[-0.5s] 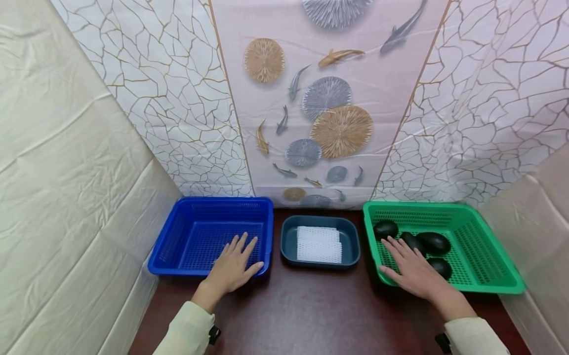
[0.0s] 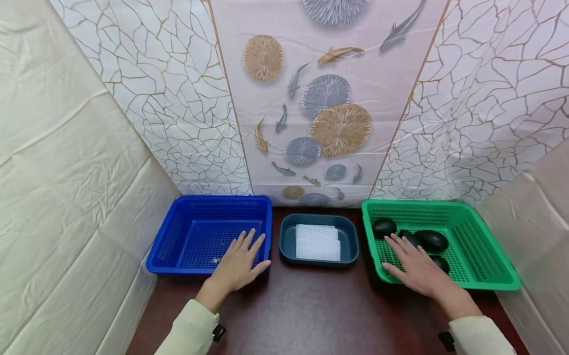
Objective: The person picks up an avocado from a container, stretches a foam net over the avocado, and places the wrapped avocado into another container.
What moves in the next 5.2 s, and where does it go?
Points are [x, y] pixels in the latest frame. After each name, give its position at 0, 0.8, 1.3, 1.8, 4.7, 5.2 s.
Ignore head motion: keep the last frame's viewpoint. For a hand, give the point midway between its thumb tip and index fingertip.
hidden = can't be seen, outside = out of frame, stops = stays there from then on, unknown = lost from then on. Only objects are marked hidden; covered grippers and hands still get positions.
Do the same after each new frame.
right hand: [387, 249] [406, 244] [417, 240] [429, 236] unknown

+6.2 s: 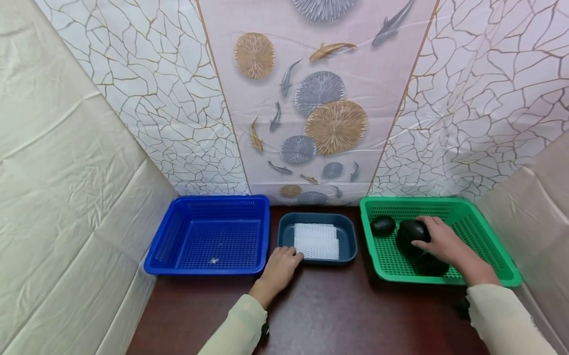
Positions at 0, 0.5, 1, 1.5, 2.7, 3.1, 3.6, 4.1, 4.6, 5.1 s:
dark green avocado: [414, 232] [404, 236] [387, 240] [373, 249] [344, 284] [345, 286] [345, 292] stops
right hand: [417, 229] [404, 233] [390, 239] [374, 248] [348, 282] stops

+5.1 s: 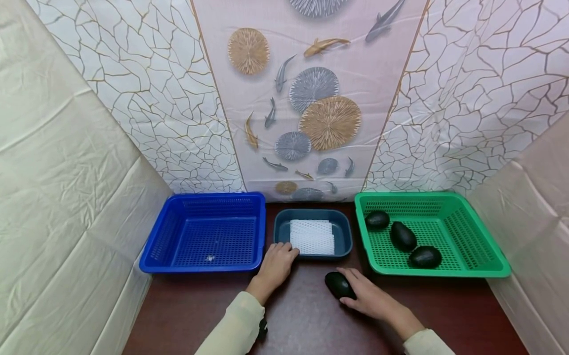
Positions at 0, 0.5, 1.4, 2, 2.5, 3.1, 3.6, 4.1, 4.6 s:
left hand: [299, 252] [299, 252] [302, 247] [310, 235] [310, 236] [311, 238] [312, 232] [314, 227] [315, 229]

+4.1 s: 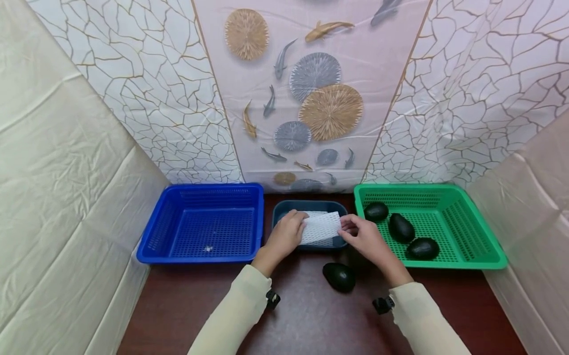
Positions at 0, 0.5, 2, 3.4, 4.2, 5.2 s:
white foam net sleeve: [319, 228] [320, 233] [320, 242] [325, 239] [322, 243] [321, 235]
left hand: [313, 219] [314, 221] [322, 222] [329, 232] [322, 227] [322, 229]
right hand: [343, 225] [339, 230] [342, 239] stops

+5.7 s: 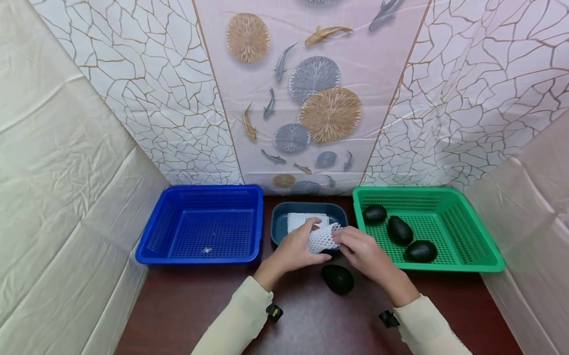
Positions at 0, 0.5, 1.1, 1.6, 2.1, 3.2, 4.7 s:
dark green avocado: [338, 279] [338, 279] [338, 279] [338, 279] [337, 280] [339, 277] [337, 243]
white foam net sleeve: [322, 239] [318, 236] [315, 236] [312, 240] [310, 239] [308, 239] [306, 241]
left hand: [330, 236] [326, 237] [316, 235] [311, 237] [309, 237] stops
right hand: [340, 243] [339, 242] [348, 247] [341, 269] [343, 278] [345, 272] [345, 242]

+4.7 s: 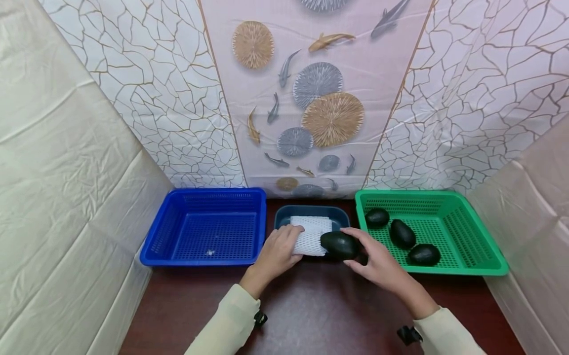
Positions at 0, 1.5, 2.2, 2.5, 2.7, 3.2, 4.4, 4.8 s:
dark green avocado: [340, 245] [328, 249] [327, 249] [326, 248] [326, 246] [326, 245] [321, 249] [319, 244]
left hand: [308, 239] [325, 246] [329, 246] [330, 246] [328, 245] [309, 236] [323, 246] [319, 242]
right hand: [348, 244] [336, 248] [333, 247] [333, 246] [334, 244] [340, 243] [335, 244] [334, 240]

